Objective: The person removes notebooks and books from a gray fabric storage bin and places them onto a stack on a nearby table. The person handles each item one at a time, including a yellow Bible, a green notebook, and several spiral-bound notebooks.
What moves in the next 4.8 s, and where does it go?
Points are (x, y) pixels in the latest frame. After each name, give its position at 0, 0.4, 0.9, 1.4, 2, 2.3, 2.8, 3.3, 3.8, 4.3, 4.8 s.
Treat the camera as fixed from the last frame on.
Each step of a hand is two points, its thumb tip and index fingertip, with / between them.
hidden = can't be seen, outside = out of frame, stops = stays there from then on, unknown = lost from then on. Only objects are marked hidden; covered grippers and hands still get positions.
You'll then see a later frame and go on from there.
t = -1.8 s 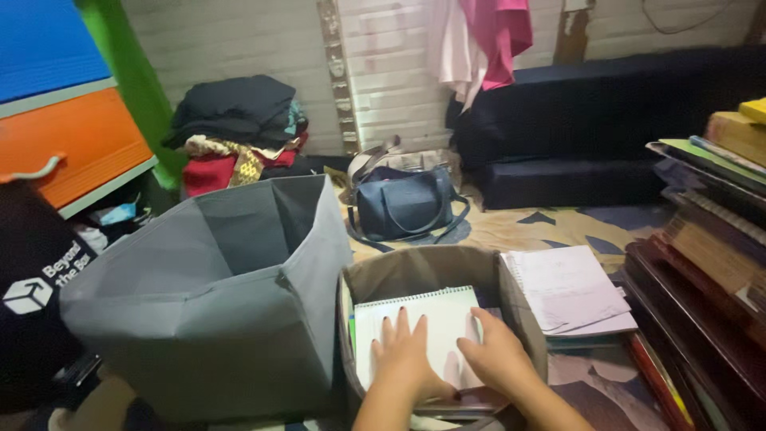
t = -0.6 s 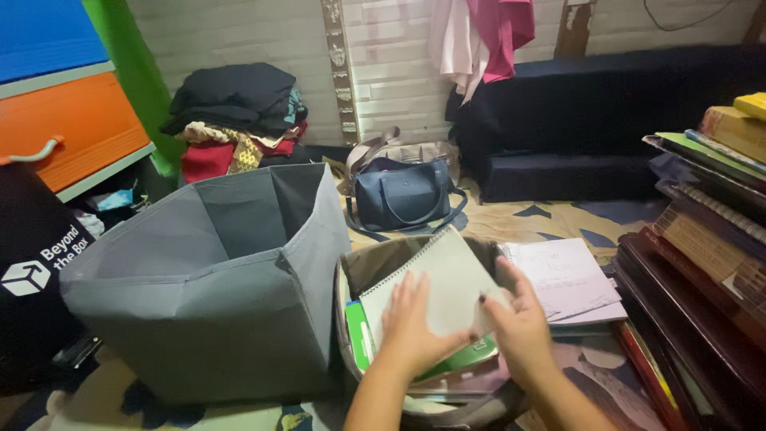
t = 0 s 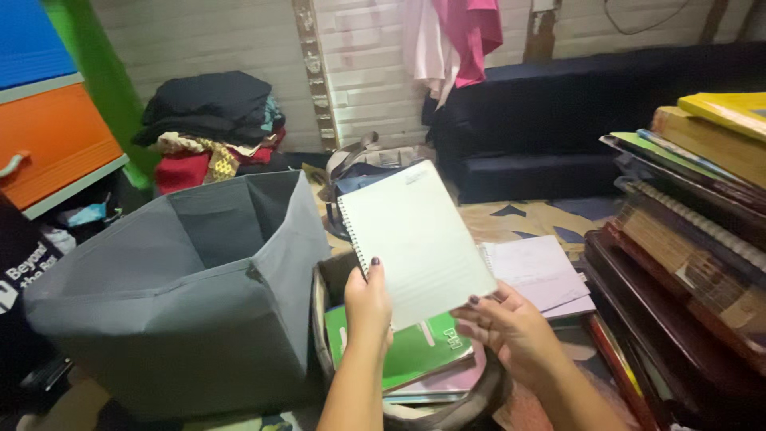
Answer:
white spiral notebook: (416, 245) (507, 243) (535, 271) (537, 277) (537, 277) (537, 277) (537, 277) (537, 277) (537, 277) (537, 277) hidden
green notebook: (407, 350) (407, 350) (407, 350) (407, 350) (394, 334) (397, 331) (405, 331) (414, 297) (462, 242) (526, 248) (524, 284)
left hand: (381, 263)/(389, 264) (479, 261)/(474, 246) (510, 299)/(492, 280) (475, 296)/(474, 282) (403, 360)/(369, 307) (408, 361)/(359, 299) (409, 355)/(364, 299) (366, 279)/(366, 277) (414, 257)/(420, 251) (478, 302)/(467, 282) (485, 307)/(474, 284)
right hand: (477, 298)/(470, 278) (543, 280)/(540, 269) (552, 300)/(553, 299) (508, 270)/(513, 252) (450, 329)/(456, 303) (447, 342)/(457, 315) (456, 339)/(449, 316) (467, 313)/(485, 272) (493, 308)/(486, 293) (540, 288)/(536, 279) (541, 303)/(542, 297)

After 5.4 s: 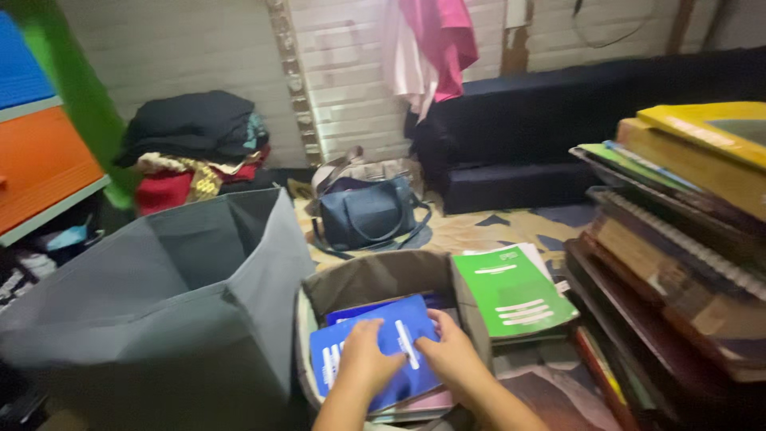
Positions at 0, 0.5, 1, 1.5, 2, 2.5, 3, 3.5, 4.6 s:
blue notebook with white labels: (381, 353) (377, 351) (370, 343) (386, 312) (482, 278) (513, 286) stops
pink spiral notebook: (421, 403) (421, 403) (421, 403) (421, 403) (421, 403) (421, 403) (421, 403) (401, 356) (406, 360)
left hand: (406, 355)/(379, 317) (425, 414)/(391, 329) (409, 372)/(400, 341) (372, 286)/(384, 305) (484, 316)/(473, 298) (505, 348)/(493, 309) (477, 321)/(464, 289) (399, 350)/(357, 320) (388, 339)/(374, 321)
right hand: (417, 338)/(425, 309) (428, 351)/(437, 320) (440, 337)/(438, 313) (403, 393)/(409, 324) (531, 300)/(522, 305) (549, 297)/(542, 291) (491, 303)/(524, 268) (429, 339)/(458, 294) (450, 346)/(439, 318)

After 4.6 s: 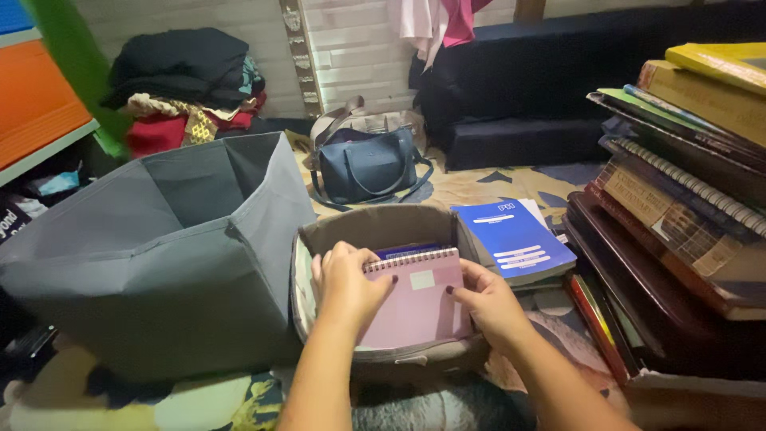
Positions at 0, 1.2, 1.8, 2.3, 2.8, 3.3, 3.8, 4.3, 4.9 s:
pink spiral notebook: (407, 302) (514, 222) (523, 231) stops
light blue spiral notebook: hidden (381, 311) (381, 311) (381, 311) (398, 309) (396, 313) (396, 314) (401, 313) (406, 240)
left hand: (390, 283)/(376, 266) (501, 244)/(471, 208) (499, 263)/(470, 228) (460, 256)/(472, 258) (382, 293)/(346, 277) (374, 292)/(339, 278) (351, 287)/(327, 276) (397, 298)/(387, 261) (365, 222)/(359, 226)
right hand: (449, 292)/(439, 266) (545, 255)/(542, 240) (543, 252)/(547, 246) (466, 243)/(480, 211) (425, 296)/(440, 269) (426, 304)/(441, 276) (443, 293)/(454, 276) (443, 302)/(438, 272) (441, 283)/(444, 257)

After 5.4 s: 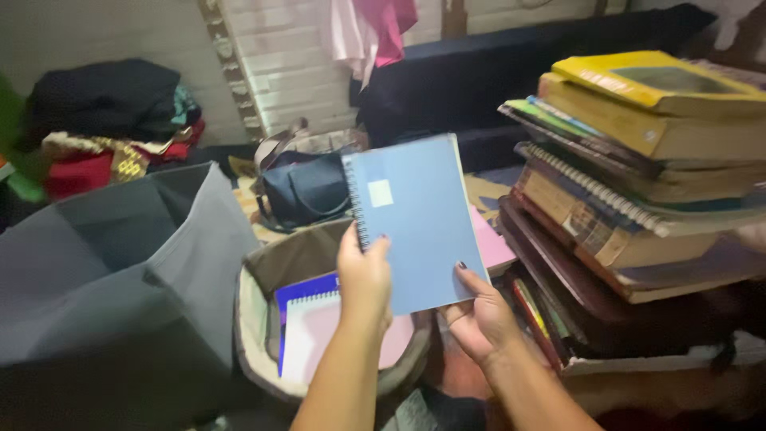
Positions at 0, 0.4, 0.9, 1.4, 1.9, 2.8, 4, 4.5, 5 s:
light blue spiral notebook: (415, 224) (471, 226) (461, 232) (450, 244) (450, 244) (450, 244) (450, 244) (450, 244) hidden
pale pinkish-gray spiral notebook: (321, 335) (321, 335) (321, 335) (321, 335) (343, 330) (330, 311) (408, 202) (472, 216) (463, 224)
left hand: (381, 237)/(371, 219) (473, 282)/(443, 244) (465, 286)/(441, 259) (376, 269)/(363, 243) (331, 321)/(294, 308) (288, 296)/(270, 302) (331, 254)/(323, 243) (436, 256)/(427, 250) (469, 263)/(450, 250)
right hand: (461, 268)/(452, 257) (499, 238)/(487, 230) (466, 261)/(485, 248) (387, 277)/(388, 247) (375, 319)/(386, 287) (378, 306)/(391, 280) (419, 272)/(421, 249) (497, 217)/(494, 211) (490, 240)/(479, 243)

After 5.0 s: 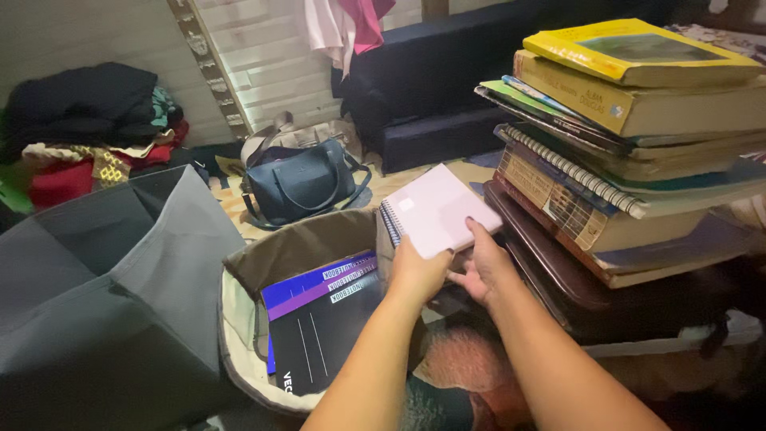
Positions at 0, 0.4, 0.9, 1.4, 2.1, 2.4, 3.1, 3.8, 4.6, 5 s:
pale pinkish-gray spiral notebook: (440, 212) (442, 227) (436, 232) (436, 232) (436, 232) (436, 232) (436, 232) hidden hidden hidden
black filler notebook: (326, 336) (326, 336) (326, 336) (310, 345) (317, 333) (314, 329) (301, 229) (439, 225) stops
purple filler notebook: (305, 297) (305, 297) (305, 297) (305, 297) (305, 297) (305, 297) (305, 297) (305, 297) (305, 297) (329, 323)
left hand: (446, 253)/(429, 240) (443, 257)/(418, 248) (334, 265)/(326, 257) (306, 323)/(271, 319) (316, 319)/(299, 290) (302, 306)/(296, 296) (287, 227)/(283, 222) (441, 272)/(415, 238) (365, 269)/(363, 255) (302, 319)/(278, 314)
right hand: (470, 227)/(461, 230) (459, 245)/(458, 257) (344, 273)/(345, 268) (360, 318)/(378, 284) (371, 310)/(362, 294) (365, 309)/(374, 278) (388, 266)/(379, 261) (466, 242)/(466, 239) (395, 266)/(396, 247) (348, 320)/(365, 288)

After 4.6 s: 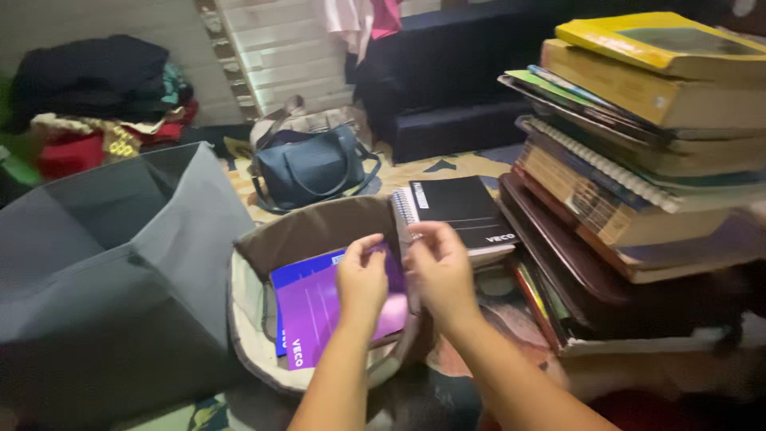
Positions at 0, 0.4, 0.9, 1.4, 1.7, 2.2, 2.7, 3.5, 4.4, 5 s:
purple filler notebook: (326, 311) (325, 311) (320, 315) (314, 277) (279, 235) (349, 188) (425, 191) (459, 216) (456, 222) (456, 222)
dark blue filler notebook: (299, 271) (299, 271) (299, 271) (299, 271) (299, 271) (299, 271) (299, 271) (299, 271) (330, 300) (336, 307)
left hand: (381, 254)/(379, 240) (315, 301)/(290, 295) (303, 297)/(275, 289) (286, 273)/(277, 261) (247, 258)/(238, 246) (314, 245)/(325, 228) (406, 241)/(392, 222) (445, 269)/(439, 251) (324, 307)/(287, 295) (299, 297)/(289, 292)
right hand: (413, 251)/(415, 233) (361, 304)/(378, 273) (363, 319)/(382, 281) (368, 305)/(404, 262) (355, 300)/(382, 267) (375, 265)/(378, 245) (464, 222)/(471, 215) (483, 239)/(491, 240) (368, 302)/(376, 266) (374, 320)/(388, 275)

